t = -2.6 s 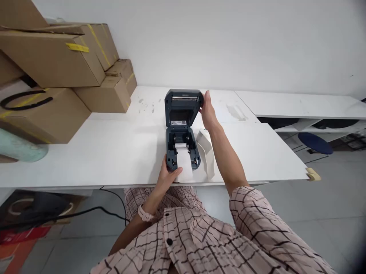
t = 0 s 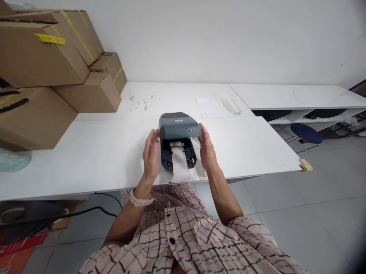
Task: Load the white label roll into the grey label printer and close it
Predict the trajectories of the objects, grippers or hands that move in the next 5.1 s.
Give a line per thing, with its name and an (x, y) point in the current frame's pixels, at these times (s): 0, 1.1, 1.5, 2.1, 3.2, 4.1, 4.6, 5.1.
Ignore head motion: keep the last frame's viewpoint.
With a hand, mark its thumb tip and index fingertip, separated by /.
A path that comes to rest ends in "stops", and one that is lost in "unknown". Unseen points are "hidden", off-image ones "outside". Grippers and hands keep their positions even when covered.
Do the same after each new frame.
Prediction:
grey label printer: (178, 142) (175, 133) (175, 134) (174, 133) (177, 130) (176, 131) (176, 133) (177, 143)
small narrow white label roll: (176, 145) (177, 147) (252, 143) hidden (213, 143) stops
large wide white label roll: (200, 131) (200, 131) (200, 131) (200, 131) (175, 140) stops
left hand: (156, 142)/(153, 129) (164, 145)/(159, 130) (164, 144)/(159, 131) (163, 144)/(160, 131) (164, 144)/(158, 130) (169, 152)/(161, 142) (174, 160)/(161, 149) (160, 153)/(152, 144)
right hand: (206, 136)/(200, 122) (175, 151)/(168, 146) (244, 144)/(239, 138) (210, 138)/(206, 124) (171, 148)/(166, 137) (176, 176)/(168, 163) (193, 77)/(184, 72) (189, 146)/(192, 134)

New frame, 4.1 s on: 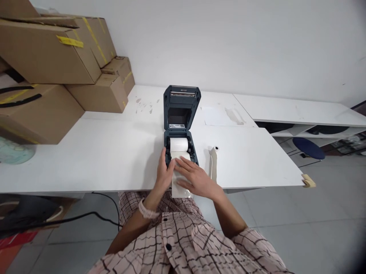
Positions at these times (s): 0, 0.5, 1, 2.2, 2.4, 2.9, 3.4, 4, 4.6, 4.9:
grey label printer: (180, 135) (181, 137) (181, 148) (181, 151) (183, 150) (183, 153) (186, 153) (181, 134) (181, 132) (180, 130)
left hand: (172, 156)/(164, 145) (176, 165)/(164, 152) (163, 156)/(155, 147) (185, 185)/(181, 190) (182, 185)/(177, 192) (175, 169)/(163, 156) unknown
right hand: (178, 181)/(170, 168) (201, 86)/(192, 80) (193, 152)/(196, 140) (193, 157)/(196, 145) (188, 163)/(186, 154) (186, 170)/(188, 157) (205, 168)/(205, 151) (192, 100)/(196, 86) (176, 148)/(167, 133) (181, 153)/(168, 131)

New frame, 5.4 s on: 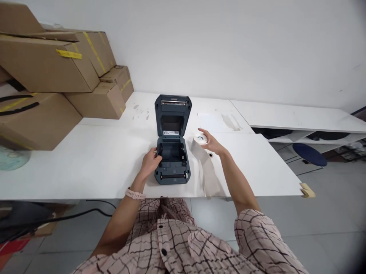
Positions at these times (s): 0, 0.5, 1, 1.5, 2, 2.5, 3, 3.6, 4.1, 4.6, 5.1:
grey label printer: (173, 144) (171, 144) (172, 142) (174, 142) (174, 141) (173, 143) (172, 152) (173, 157) (173, 157) (173, 155) (174, 153)
small narrow white label roll: (210, 155) (210, 157) (172, 155) stops
left hand: (160, 157)/(160, 149) (160, 157)/(160, 149) (161, 158)/(160, 149) (163, 156)/(160, 148) (166, 155)/(161, 146) (172, 178)/(158, 163) (147, 167)/(147, 157) (166, 164)/(161, 154) (173, 190)/(165, 201) (154, 178)/(154, 183) (155, 167)/(155, 154)
right hand: (198, 146)/(197, 129) (210, 162)/(207, 152) (174, 159)/(167, 151) (174, 169)/(167, 168) (174, 181)/(168, 175) (196, 104)/(195, 94) (188, 146)/(182, 140) (184, 165)/(188, 150) (184, 164)/(187, 151) (171, 174)/(168, 159) (190, 168)/(196, 152)

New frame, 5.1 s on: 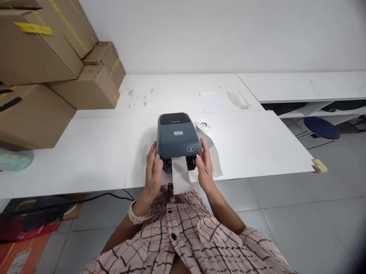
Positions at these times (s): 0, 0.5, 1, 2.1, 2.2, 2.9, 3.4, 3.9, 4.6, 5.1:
grey label printer: (178, 141) (176, 130) (175, 130) (174, 131) (174, 131) (175, 130) (176, 127) (176, 127) (175, 129) (176, 138)
small narrow white label roll: (176, 146) (176, 146) (188, 161) (222, 139) stops
large wide white label roll: (203, 129) (203, 129) (203, 129) (203, 129) (203, 129) (200, 126) (175, 138) stops
left hand: (158, 158)/(158, 144) (168, 144)/(161, 131) (163, 145)/(159, 129) (164, 144)/(161, 132) (164, 144)/(161, 132) (164, 144)/(155, 128) (163, 144)/(157, 128) (163, 143)/(159, 129) (173, 161)/(158, 149) (156, 158)/(150, 147)
right hand: (197, 156)/(202, 138) (175, 127)/(173, 118) (190, 162)/(180, 155) (216, 140)/(217, 136) (216, 141)/(217, 136) (200, 129)/(198, 121) (174, 148)/(168, 135) (174, 170)/(170, 158) (203, 105)/(200, 93) (195, 123)/(185, 119)

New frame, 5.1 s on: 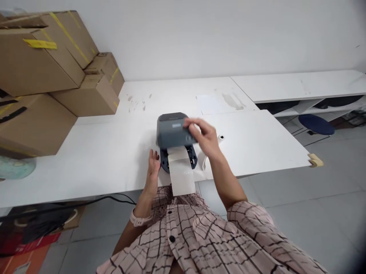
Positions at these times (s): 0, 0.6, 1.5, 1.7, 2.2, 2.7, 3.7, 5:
grey label printer: (176, 139) (176, 145) (177, 146) (176, 146) (176, 146) (177, 146) (176, 129) (175, 131)
small narrow white label roll: (221, 139) (221, 139) (221, 139) (221, 139) (221, 139) (221, 139) (221, 139) (230, 133)
large wide white label roll: (177, 151) hidden hidden hidden hidden hidden (174, 141) (200, 130)
left hand: (157, 159)/(151, 149) (170, 158)/(162, 146) (180, 178)/(175, 186) (172, 179)/(167, 191) (170, 168)/(159, 154) (155, 169)/(158, 152) (162, 148)/(160, 137) (162, 148)/(161, 137)
right hand: (193, 123)/(183, 120) (188, 155)/(194, 142) (190, 155)/(195, 141) (183, 161)/(179, 147) (183, 165)/(186, 149) (198, 162)/(197, 146) (173, 149)/(162, 130) (226, 134)/(218, 130)

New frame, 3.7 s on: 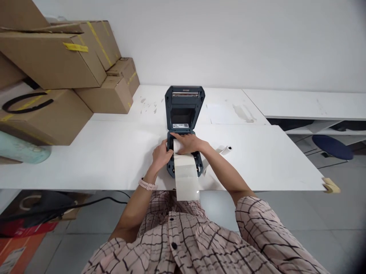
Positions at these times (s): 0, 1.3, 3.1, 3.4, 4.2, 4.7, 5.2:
grey label printer: (184, 134) (183, 136) (183, 138) (185, 146) (184, 152) stops
small narrow white label roll: (227, 150) (239, 145) (182, 151) stops
large wide white label roll: (181, 145) (209, 138) stops
left hand: (169, 150)/(168, 140) (169, 151)/(169, 140) (184, 178)/(165, 158) (166, 167)/(161, 154) (172, 176)/(167, 175) (184, 182)/(177, 195) (168, 163)/(166, 150)
right hand: (180, 153)/(171, 133) (235, 145)/(227, 140) (206, 81)/(195, 79) (205, 137)/(193, 133) (194, 160)/(201, 147) (184, 168)/(189, 150) (200, 165)/(206, 149)

